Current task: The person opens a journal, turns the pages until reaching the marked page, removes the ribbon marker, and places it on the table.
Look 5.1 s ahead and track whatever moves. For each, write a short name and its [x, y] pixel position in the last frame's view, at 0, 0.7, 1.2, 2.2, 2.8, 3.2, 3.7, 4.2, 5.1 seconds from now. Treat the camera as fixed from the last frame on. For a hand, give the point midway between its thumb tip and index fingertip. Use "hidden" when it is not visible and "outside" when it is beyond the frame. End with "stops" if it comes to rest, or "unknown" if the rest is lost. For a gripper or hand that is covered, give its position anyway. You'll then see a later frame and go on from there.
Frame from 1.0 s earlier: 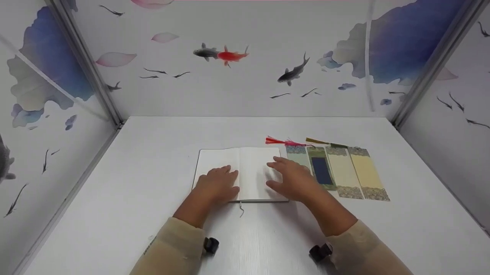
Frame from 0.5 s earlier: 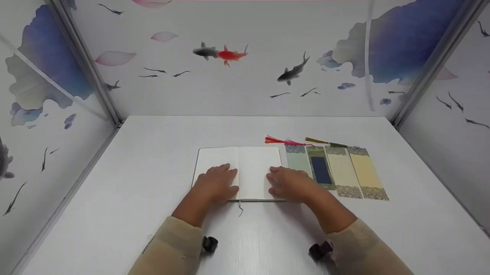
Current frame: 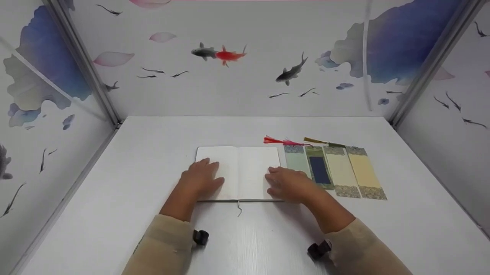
gray-green hardcover journal: [237, 174] [238, 174] [238, 172] [239, 170] [250, 170] [255, 171] [258, 168] [259, 168] [260, 172]
left hand: [224, 170] [212, 166] [212, 155] [219, 143] [238, 147] [251, 154] [262, 162] [262, 163] [258, 185]
right hand: [270, 184] [270, 184] [270, 184] [271, 184] [269, 184] [268, 166] [257, 161] [264, 163] [268, 179]

